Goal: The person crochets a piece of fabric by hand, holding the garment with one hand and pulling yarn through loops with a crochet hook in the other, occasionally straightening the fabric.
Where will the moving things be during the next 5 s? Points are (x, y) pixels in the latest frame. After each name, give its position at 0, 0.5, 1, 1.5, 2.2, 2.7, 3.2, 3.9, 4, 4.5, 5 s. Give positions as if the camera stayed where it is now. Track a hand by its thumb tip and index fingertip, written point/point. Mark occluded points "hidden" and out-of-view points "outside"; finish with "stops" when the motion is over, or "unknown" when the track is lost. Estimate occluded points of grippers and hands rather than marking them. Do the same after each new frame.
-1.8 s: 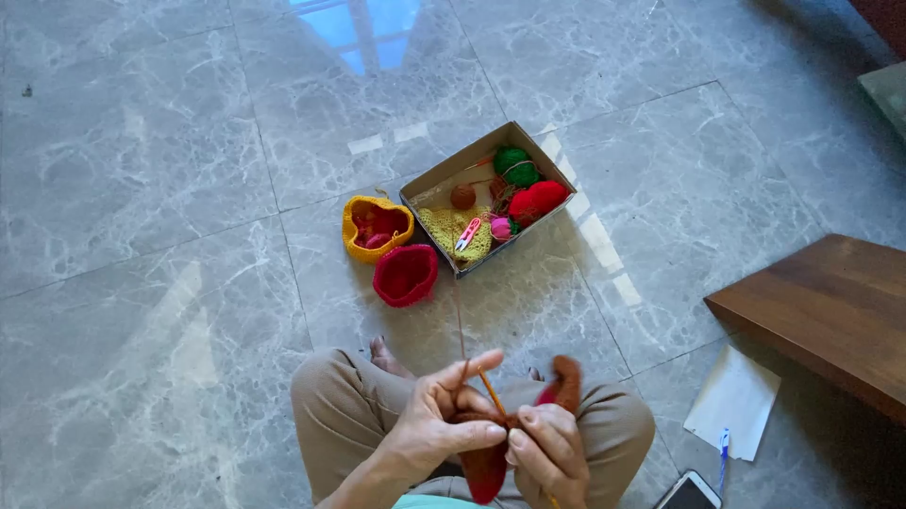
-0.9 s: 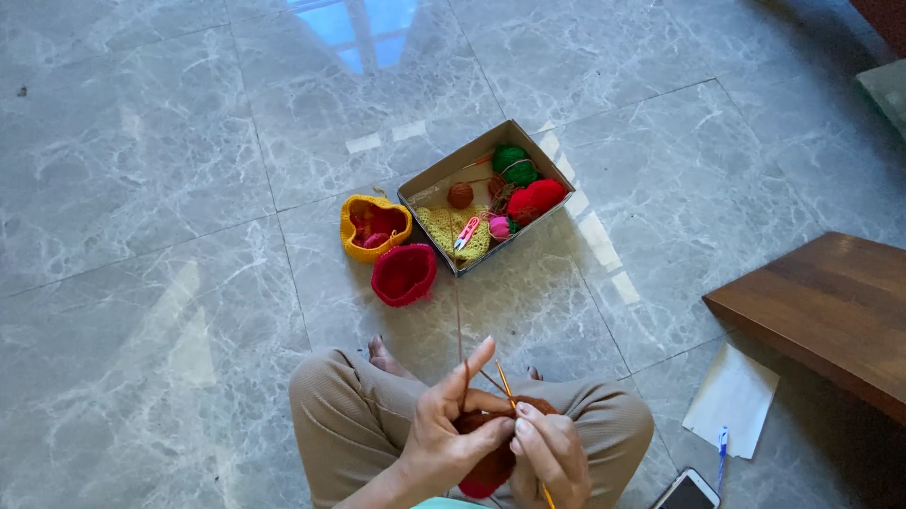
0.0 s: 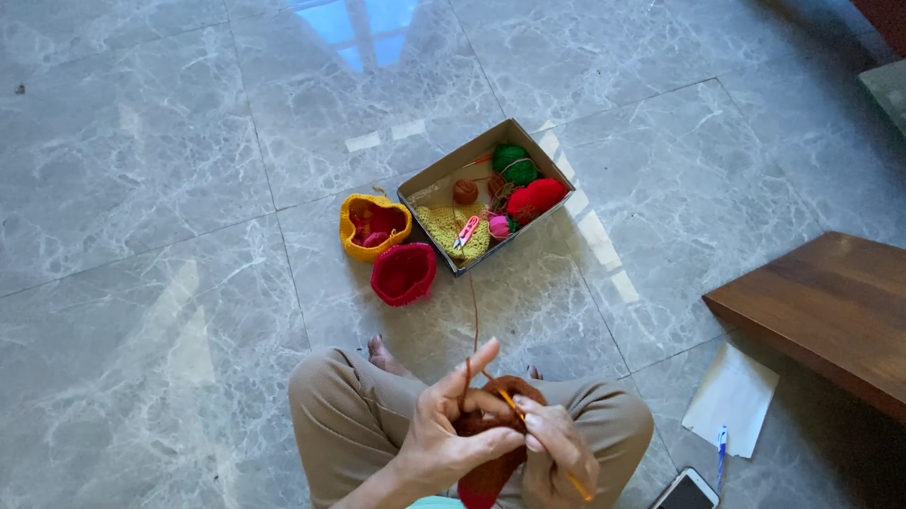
orange crochet hook: (545, 444) (573, 439) (555, 423) (566, 425) (572, 462) (537, 433) (585, 451) (553, 442) (577, 444) (537, 414) (553, 408)
brown and red crocheted piece: (491, 441) (463, 453) (493, 441) (487, 451) (473, 447) (499, 426) (474, 445) (492, 456) (482, 454) (483, 447) (498, 437)
left hand: (511, 442)/(494, 348) (469, 435)/(489, 348) (492, 430)/(496, 348) (479, 420)/(489, 356) (484, 431)/(492, 357) (510, 433)/(495, 352) (487, 431)/(488, 347) (500, 442)/(492, 339) (489, 441)/(491, 336) (498, 432)/(501, 345) (488, 422)/(483, 338)
right hand: (528, 433)/(530, 423) (595, 450)/(577, 433) (559, 430)/(552, 415) (590, 430)/(569, 420) (589, 490)/(578, 455) (523, 425)/(526, 418) (604, 469)/(592, 443) (564, 462)/(554, 440) (593, 465)/(577, 440) (556, 423)/(542, 413) (563, 411)/(551, 405)

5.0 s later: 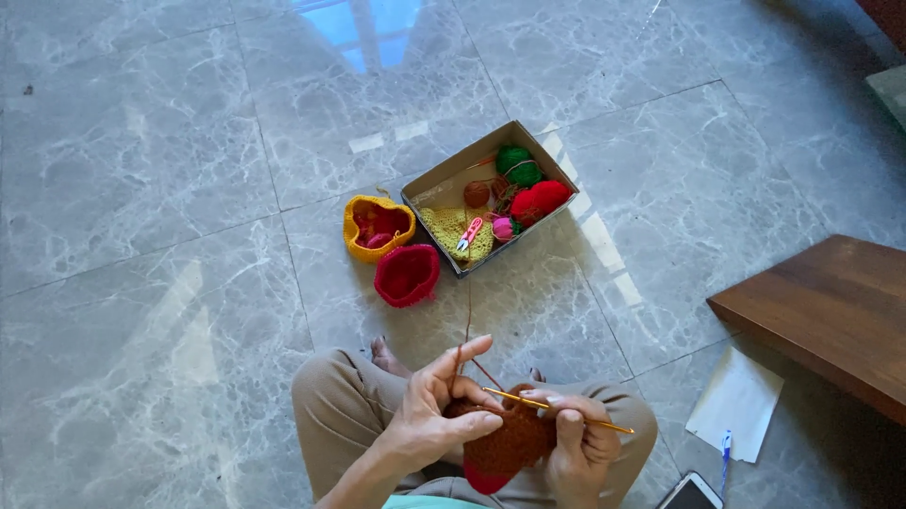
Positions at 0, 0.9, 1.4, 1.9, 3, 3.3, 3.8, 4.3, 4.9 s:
orange crochet hook: (558, 410) (533, 450) (587, 450) (531, 430) (533, 433) (572, 442) (535, 398) (551, 401) (551, 441)
brown and red crocheted piece: (503, 438) (507, 416) (483, 449) (505, 425) (501, 440) (472, 453) (497, 430) (503, 426) (502, 414)
left hand: (493, 423)/(488, 340) (489, 405)/(473, 341) (483, 415)/(490, 360) (514, 432)/(494, 340) (515, 439)/(490, 331) (481, 432)/(499, 341) (511, 417)/(503, 330) (488, 403)/(492, 336) (483, 401)/(479, 348)
right hand: (568, 413)/(556, 407) (523, 449)/(531, 439) (607, 458)/(595, 444) (520, 436)/(526, 430) (529, 455)/(531, 439) (584, 454)/(570, 436) (546, 402)/(534, 395) (567, 406)/(554, 394) (549, 447)/(553, 430)

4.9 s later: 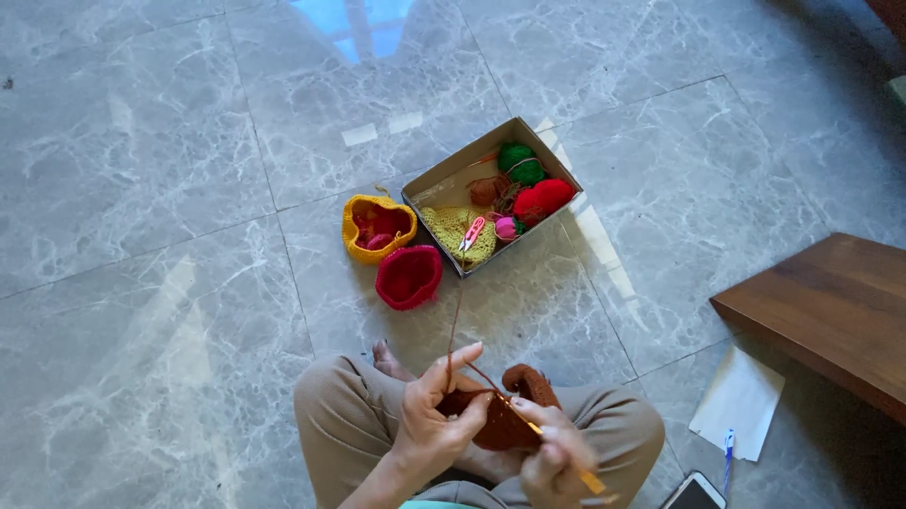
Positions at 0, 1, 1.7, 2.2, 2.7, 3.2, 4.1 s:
orange crochet hook: (552, 444) (536, 422) (574, 426) (525, 415) (565, 427) (545, 403) (553, 416)
brown and red crocheted piece: (503, 417) (489, 429) (471, 426) (497, 415) (460, 441) (497, 431) (497, 443)
left hand: (483, 404)/(479, 350) (505, 429)/(495, 355) (478, 413)/(491, 362) (505, 415)/(479, 329) (464, 423)/(492, 356) (502, 419)/(497, 330) (503, 416)/(501, 344)
right hand: (551, 451)/(554, 433) (524, 422)/(524, 412) (595, 437)/(578, 421) (518, 421)/(517, 409) (585, 433)/(564, 424) (561, 411)/(546, 400) (573, 432)/(559, 415)

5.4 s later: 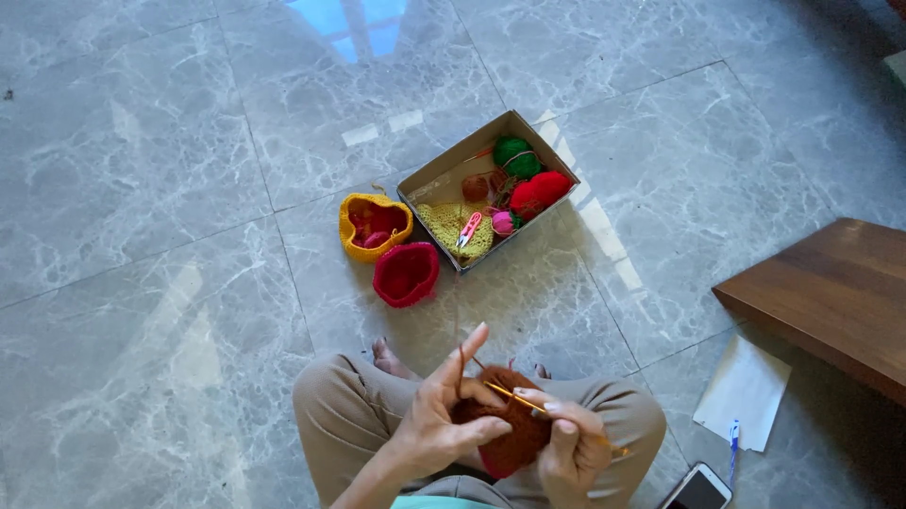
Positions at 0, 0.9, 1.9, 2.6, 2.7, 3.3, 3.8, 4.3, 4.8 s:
orange crochet hook: (558, 417) (553, 442) (532, 427) (551, 419) (546, 425) (575, 421) (552, 412) (579, 409) (580, 426)
brown and red crocheted piece: (505, 424) (503, 414) (501, 415) (503, 419) (507, 414) (488, 442) (484, 442) (512, 433) (517, 430)
left hand: (500, 430)/(483, 328) (480, 401)/(476, 346) (505, 427)/(492, 344) (506, 424)/(500, 344) (489, 411)/(487, 339) (494, 429)/(482, 331) (495, 432)/(501, 351) (464, 408)/(488, 356) (491, 416)/(498, 358)
right hand: (561, 422)/(550, 412) (546, 441)/(545, 428) (517, 430)/(521, 422) (556, 429)/(553, 414) (541, 423)/(541, 412) (600, 433)/(581, 417) (584, 421)/(562, 410) (601, 409)/(582, 405) (578, 422)/(573, 415)

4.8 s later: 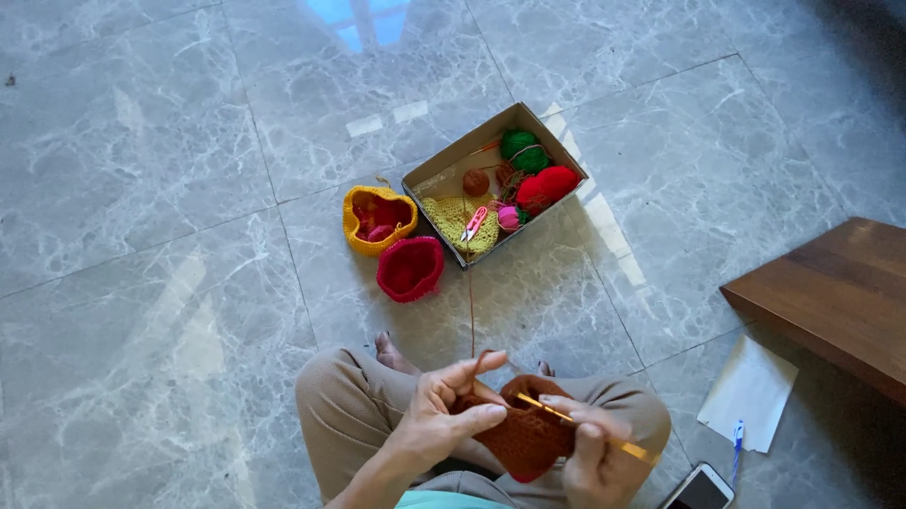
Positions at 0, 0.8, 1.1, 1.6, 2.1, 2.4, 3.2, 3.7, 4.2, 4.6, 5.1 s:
orange crochet hook: (586, 427) (573, 449) (565, 439) (587, 446) (533, 422) (575, 428) (532, 411) (549, 422) (579, 432) (564, 419) (569, 422)
brown and red crocheted piece: (522, 430) (517, 423) (517, 428) (521, 447) (513, 405) (505, 429) (502, 402) (507, 423) (489, 446) (505, 436) (500, 452)
left hand: (496, 415)/(504, 356) (490, 405)/(482, 346) (495, 410)/(494, 346) (506, 429)/(503, 348) (506, 421)/(489, 345) (486, 409)/(487, 346) (500, 410)/(470, 320) (507, 425)/(490, 326) (485, 441)/(506, 381) (489, 429)/(494, 359) (482, 418)/(484, 346)
right hand: (585, 423)/(580, 416) (580, 460)/(578, 437) (578, 457)/(567, 436) (611, 467)/(589, 441) (524, 429)/(528, 424) (591, 439)/(577, 422) (539, 430)/(537, 414) (561, 440)/(551, 425) (617, 427)/(590, 423) (575, 425)/(564, 414) (600, 428)/(577, 416)

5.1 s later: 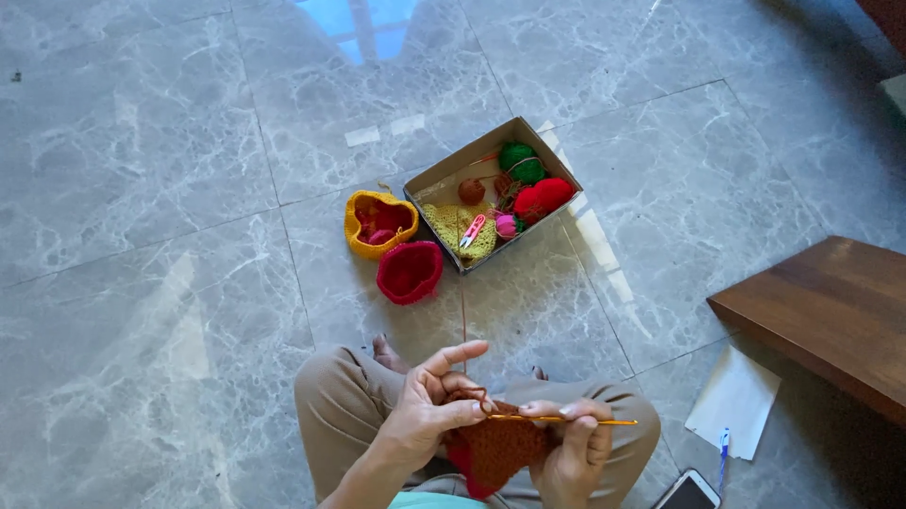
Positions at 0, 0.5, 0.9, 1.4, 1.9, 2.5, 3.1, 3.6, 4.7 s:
orange crochet hook: (563, 420) (574, 417) (562, 459) (605, 469) (572, 419) (580, 441) (577, 447) (563, 450) (559, 416)
brown and red crocheted piece: (497, 447) (513, 450) (516, 470) (512, 479) (528, 454) (526, 443) (520, 439) (516, 449) (500, 454)
left hand: (481, 413)/(482, 344) (459, 377)/(471, 367) (427, 473)/(425, 359) (471, 425)/(478, 373) (520, 487)/(480, 330) (506, 444)/(480, 336) (506, 431)/(460, 332) (507, 435)/(453, 334) (490, 425)/(475, 343)
right hand: (593, 425)/(571, 414) (606, 411)/(585, 409) (584, 446)/(562, 451) (627, 465)/(600, 468) (602, 409)/(580, 411) (599, 448)/(583, 435) (582, 459)/(548, 423) (568, 459)/(568, 445) (594, 417)/(572, 411)

